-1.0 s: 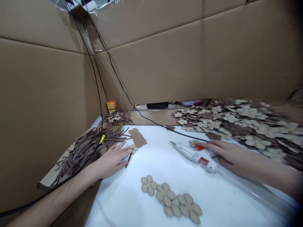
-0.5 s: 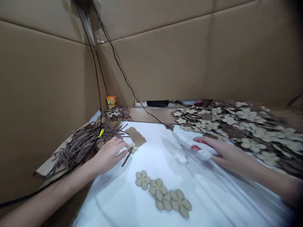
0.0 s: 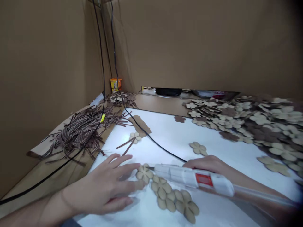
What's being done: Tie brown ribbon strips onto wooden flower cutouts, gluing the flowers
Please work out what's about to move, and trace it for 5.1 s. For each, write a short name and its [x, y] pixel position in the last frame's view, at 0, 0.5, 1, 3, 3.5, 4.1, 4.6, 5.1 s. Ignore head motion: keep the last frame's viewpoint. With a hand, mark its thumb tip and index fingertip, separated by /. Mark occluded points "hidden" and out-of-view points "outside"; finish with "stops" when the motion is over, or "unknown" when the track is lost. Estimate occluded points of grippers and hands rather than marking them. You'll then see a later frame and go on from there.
white hot glue gun with red trigger: [195, 178] [197, 190] [199, 190] hidden [221, 154] [214, 154] stops
left hand: [128, 197]/[144, 184] [131, 195]/[147, 185] [130, 195]/[148, 184] [128, 189]/[149, 181] [125, 167]/[138, 159] [106, 122]/[105, 122] [96, 97]/[95, 99] [103, 106]/[102, 109]
right hand: [192, 181]/[184, 179] [189, 181]/[186, 183] [193, 183]/[187, 184] unknown

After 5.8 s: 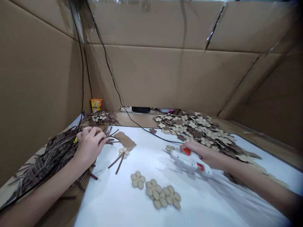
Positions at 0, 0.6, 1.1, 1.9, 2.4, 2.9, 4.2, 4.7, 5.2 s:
white hot glue gun with red trigger: [190, 161] [183, 159] [180, 155] stops
brown ribbon strips: [107, 136] [109, 134] [109, 134] [122, 147] [126, 150] [125, 153] stops
left hand: [106, 137]/[105, 139] [110, 135]/[107, 134] [109, 134]/[111, 136] [117, 148]/[123, 147] [125, 148]/[125, 159] [128, 156]/[128, 167] [127, 154]/[128, 161] [127, 152]/[129, 160] [129, 155]/[129, 162]
right hand: [190, 156]/[181, 153] [194, 158]/[176, 147] [181, 137]/[171, 132] [126, 143]/[127, 146] [124, 148]/[128, 151] [124, 147]/[125, 152] [123, 147]/[123, 154] [123, 145]/[122, 153] [124, 149]/[124, 154]

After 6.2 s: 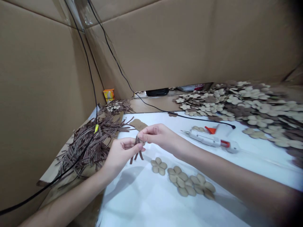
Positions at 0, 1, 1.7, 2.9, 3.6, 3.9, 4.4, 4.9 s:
brown ribbon strips: [139, 144] [138, 145] [137, 142] [147, 160] [140, 145] [144, 153] [150, 154] [149, 157]
tan wooden flower cutout: [159, 166] [159, 166] [159, 166] [162, 170] [155, 156] [156, 160] stops
left hand: [144, 144]/[143, 151] [141, 142]/[140, 148] [141, 142]/[140, 151] [155, 163]/[151, 166] [147, 146]/[142, 150] [150, 154]/[146, 159] [158, 154]/[154, 162] [157, 155]/[156, 165]
right hand: [138, 138]/[138, 141] [137, 138]/[138, 140] [138, 141]/[141, 146] [167, 165]/[155, 163] [156, 159]/[158, 154] [175, 165]/[154, 149] [157, 153]/[158, 157] [157, 156]/[160, 162]

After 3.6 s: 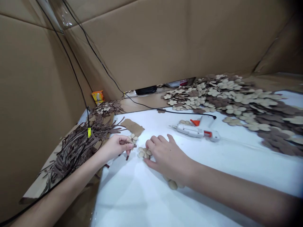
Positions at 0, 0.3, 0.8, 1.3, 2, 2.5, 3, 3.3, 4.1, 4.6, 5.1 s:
brown ribbon strips: [130, 144] [134, 152] [139, 152] [138, 156] [141, 160] [137, 160] [140, 162] stops
left hand: [136, 145]/[132, 150] [140, 153]/[137, 158] [146, 152]/[143, 160] [145, 152]/[146, 162] [149, 161]/[146, 165] [144, 155]/[139, 161] [147, 158]/[144, 164] [148, 157]/[144, 164] [146, 156]/[143, 163] stops
right hand: [146, 156]/[149, 151] [164, 159]/[144, 147] [146, 151]/[147, 155] [145, 154]/[150, 159] [149, 156]/[152, 161] [149, 149]/[151, 154] [147, 153]/[147, 157] [148, 152]/[150, 158] stops

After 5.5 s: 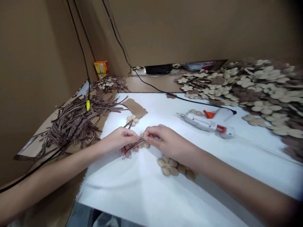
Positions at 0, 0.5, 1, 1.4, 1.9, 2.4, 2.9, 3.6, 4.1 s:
brown ribbon strips: [136, 144] [138, 141] [141, 142] [142, 141] stops
left hand: [142, 137]/[138, 149] [146, 140]/[137, 147] [142, 143]/[136, 147] [139, 144]/[136, 148] stops
right hand: [147, 138]/[149, 145] [145, 136]/[145, 143] [146, 137]/[147, 145] [147, 138]/[149, 143] [147, 136]/[148, 140] stops

